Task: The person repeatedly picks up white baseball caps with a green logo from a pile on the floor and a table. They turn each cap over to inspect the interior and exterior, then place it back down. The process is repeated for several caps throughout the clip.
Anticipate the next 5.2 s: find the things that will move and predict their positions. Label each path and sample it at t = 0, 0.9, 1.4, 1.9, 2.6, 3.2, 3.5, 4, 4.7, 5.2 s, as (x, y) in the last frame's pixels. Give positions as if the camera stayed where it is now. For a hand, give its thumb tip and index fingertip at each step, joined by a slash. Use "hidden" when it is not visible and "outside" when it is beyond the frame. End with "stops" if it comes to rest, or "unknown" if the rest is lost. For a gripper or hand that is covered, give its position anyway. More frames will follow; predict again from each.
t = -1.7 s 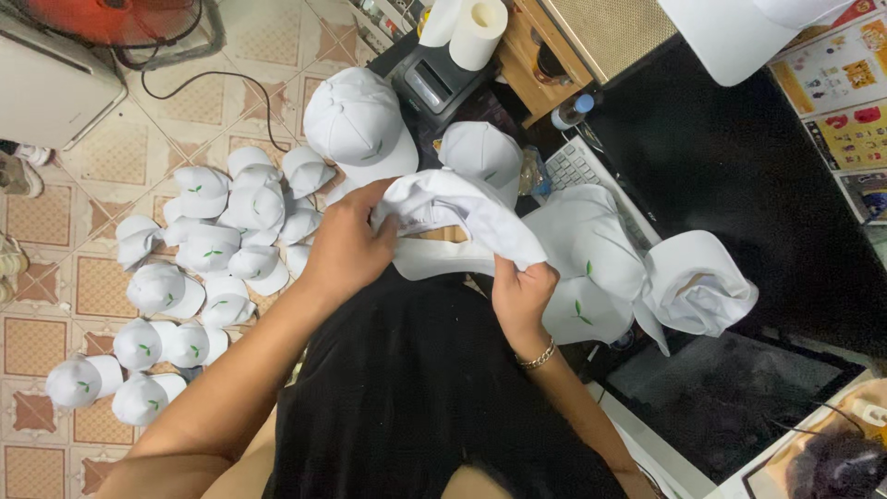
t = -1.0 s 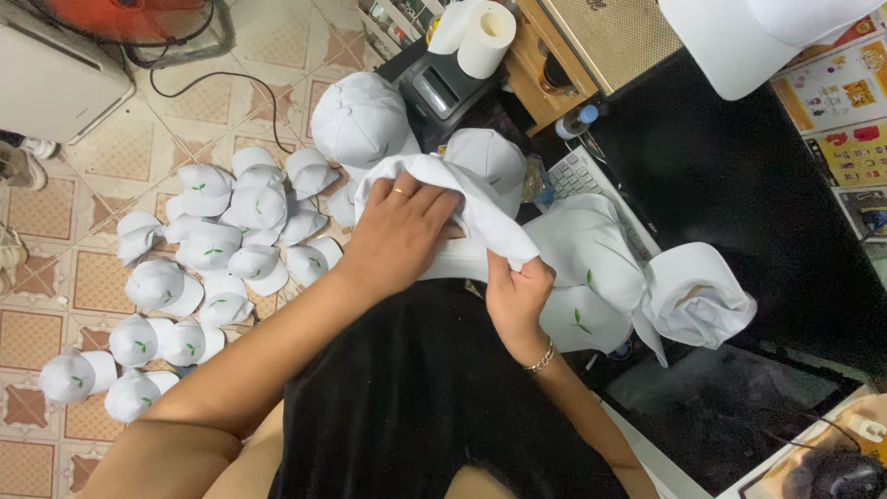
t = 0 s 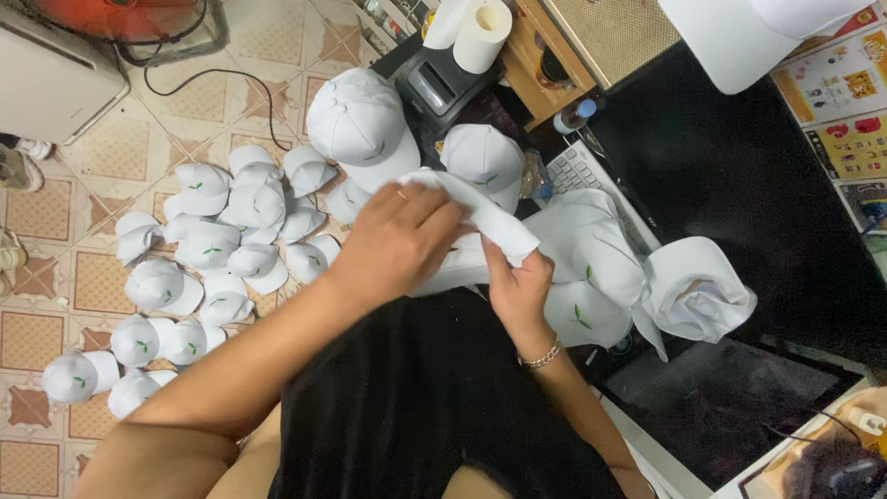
white cap with green logo: (471, 229) (462, 247) (462, 218) (456, 221) (471, 205) (401, 212) (402, 247) (380, 248) (411, 262) (473, 267)
left hand: (463, 232)/(463, 208) (492, 222)/(486, 206) (441, 197)/(458, 163) (427, 192)/(459, 164) (414, 186)/(374, 166) (377, 184)/(402, 203) (368, 147)/(372, 165) (356, 137)/(370, 153) (363, 138)/(390, 164) (411, 155)/(443, 178)
right hand: (487, 236)/(491, 223) (499, 217)/(547, 175) (535, 213)/(545, 216) (484, 222)/(526, 197) (513, 224)/(530, 214) (485, 217)/(494, 184) (486, 197)/(460, 196) (445, 256)/(446, 209) (486, 276)/(475, 225) (555, 255)/(531, 209)

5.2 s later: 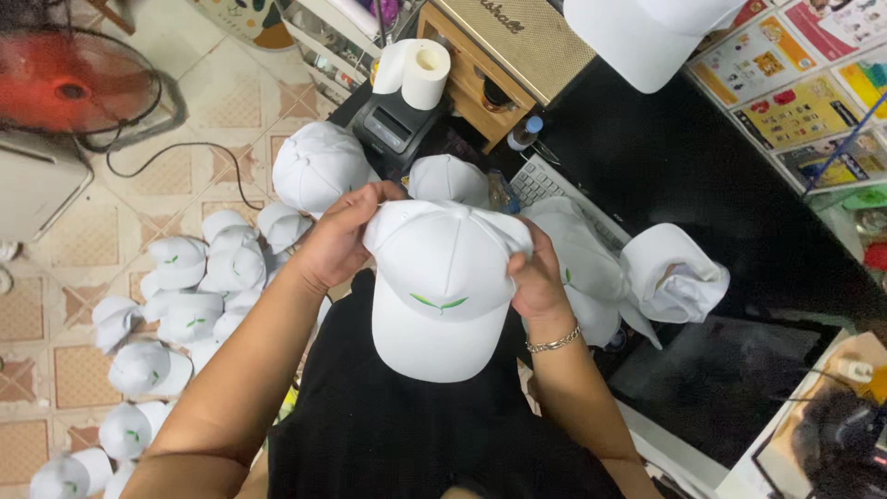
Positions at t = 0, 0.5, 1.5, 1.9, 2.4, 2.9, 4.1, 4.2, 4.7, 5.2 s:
white cap with green logo: (443, 284) (456, 292) (367, 311) (324, 325) (375, 349) (414, 352) (422, 309) (424, 315) (430, 292) (446, 270)
white cap with green logo: (448, 182) (448, 182) (448, 182) (439, 208) (510, 194) (450, 297) (492, 351) (491, 359) hidden hidden
left hand: (369, 189)/(403, 206) (408, 208)/(430, 233) (324, 320)/(336, 294) (283, 361)/(298, 311) (337, 417)/(357, 397) (375, 363)/(380, 327) (354, 229)/(366, 231) (358, 234)/(369, 239) (361, 261)/(398, 269) (394, 264)/(413, 254)
right hand: (516, 261)/(491, 222) (518, 230)/(499, 225) (458, 197)/(473, 181) (447, 204)/(458, 193) (532, 281)/(526, 215) (517, 384)/(476, 318) (496, 231)/(459, 222) (493, 254)/(455, 239) (498, 232)/(477, 227) (524, 221)/(490, 214)

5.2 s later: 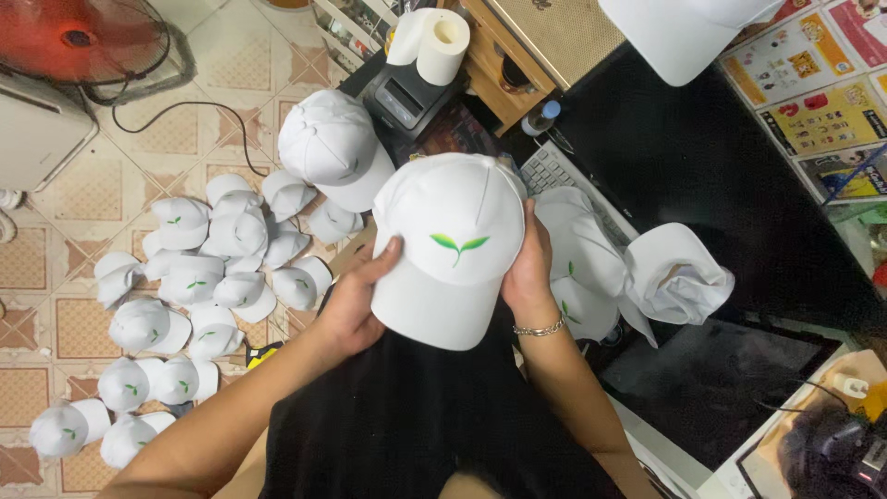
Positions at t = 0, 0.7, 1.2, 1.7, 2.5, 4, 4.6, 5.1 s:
white cap with green logo: (448, 249) (426, 232) (444, 177) (446, 173) stops
white cap with green logo: (585, 247) (585, 247) (585, 247) (586, 245) (560, 309) (356, 239) (364, 257) (351, 245)
left hand: (394, 239)/(414, 231) (389, 222)/(398, 214) (414, 170)/(420, 172) (421, 167)/(404, 147) (537, 230)/(549, 235) (355, 214)/(386, 149) (338, 250)/(375, 190) (351, 209)/(375, 191)
right hand: (533, 203)/(498, 194) (475, 235)/(465, 218) (586, 235)/(627, 222) (599, 254)/(611, 255) (684, 320)/(682, 315) (398, 254)/(402, 240) (413, 248)/(429, 216) (403, 300)/(433, 230)

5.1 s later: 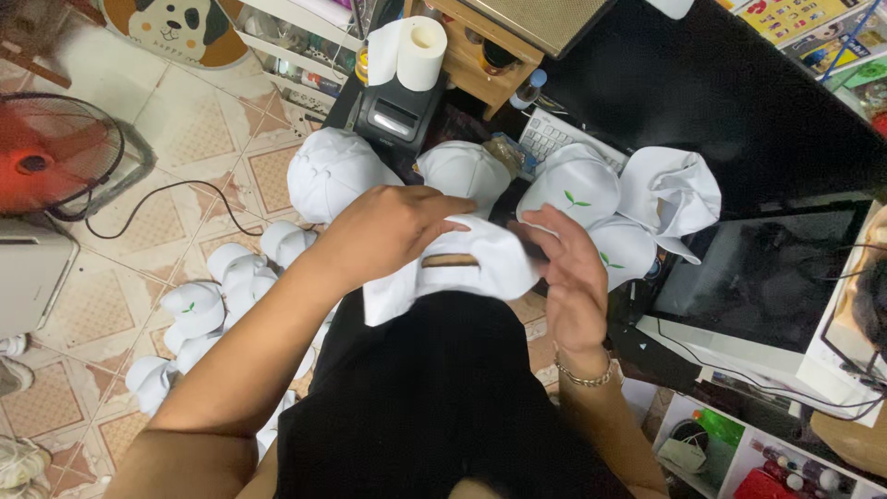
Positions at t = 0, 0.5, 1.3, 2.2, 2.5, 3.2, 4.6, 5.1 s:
white cap with green logo: (455, 263) (471, 254) (458, 240) (455, 234) (455, 245) (455, 241) (454, 259) (471, 248)
left hand: (456, 229)/(469, 207) (462, 246)/(473, 177) (409, 229)/(429, 196) (435, 235)/(415, 189) (428, 230)/(424, 210) (409, 225)/(427, 187) (448, 253)/(445, 257) (448, 174)/(433, 201)
right hand: (551, 289)/(551, 221) (522, 246)/(519, 226) (501, 254)/(510, 236) (495, 247)/(497, 221) (465, 261)/(481, 224) (497, 245)/(495, 216) (494, 222)/(472, 197) (555, 230)/(552, 225)

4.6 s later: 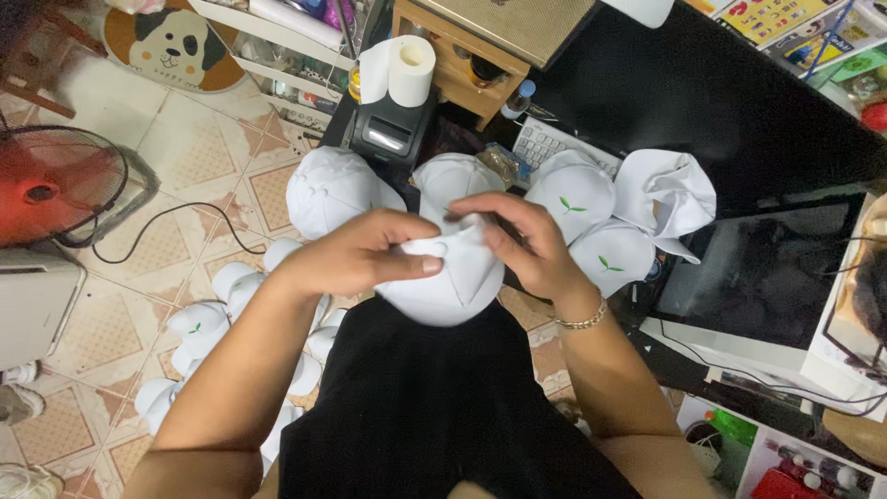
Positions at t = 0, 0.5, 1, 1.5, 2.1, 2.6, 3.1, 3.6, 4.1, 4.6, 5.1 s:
white cap with green logo: (446, 272) (464, 260) (522, 249) (562, 245) (595, 254) (586, 254) (584, 250) (543, 262) (544, 253) (527, 228) (570, 198)
left hand: (439, 266)/(437, 270) (437, 189)/(425, 215) (504, 160)/(498, 191) (506, 155)/(530, 175) (572, 179)/(560, 211) (566, 170)/(552, 204) (550, 168)/(554, 194) (509, 173)/(520, 195) (473, 147)/(515, 176) (463, 228)/(493, 220) (568, 294)/(538, 226)
right hand: (484, 234)/(463, 210) (545, 241)/(543, 235) (599, 226)/(589, 251) (630, 207)/(602, 193) (664, 240)/(615, 199) (636, 196)/(604, 194) (633, 193)/(608, 182) (597, 188)/(582, 215) (610, 159)/(558, 174) (607, 194)/(547, 190) (578, 202)/(558, 209)

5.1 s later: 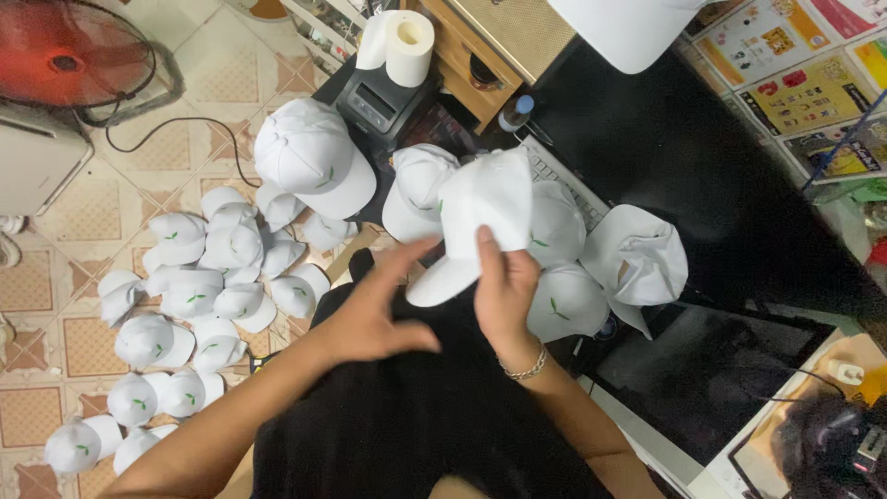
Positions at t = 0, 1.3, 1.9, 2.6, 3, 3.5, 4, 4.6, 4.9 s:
white cap with green logo: (481, 222) (446, 208) (451, 206) (437, 236) (426, 227) (438, 211) (428, 207) (425, 208) (416, 203)
left hand: (426, 321)/(418, 240) (407, 276)/(405, 239) (408, 273)/(407, 240) (402, 255)/(402, 250) (390, 250)/(390, 240) (400, 260)/(391, 243) (399, 253)/(389, 232) (394, 242)/(389, 226) (381, 238)/(373, 221)
right hand: (484, 229)/(468, 230) (430, 240)/(433, 227) (428, 234)/(437, 224) (418, 265)/(411, 241) (487, 254)/(480, 224) (467, 248)/(461, 216) (449, 223)/(447, 202) (423, 262)/(419, 228) (464, 247)/(530, 219)

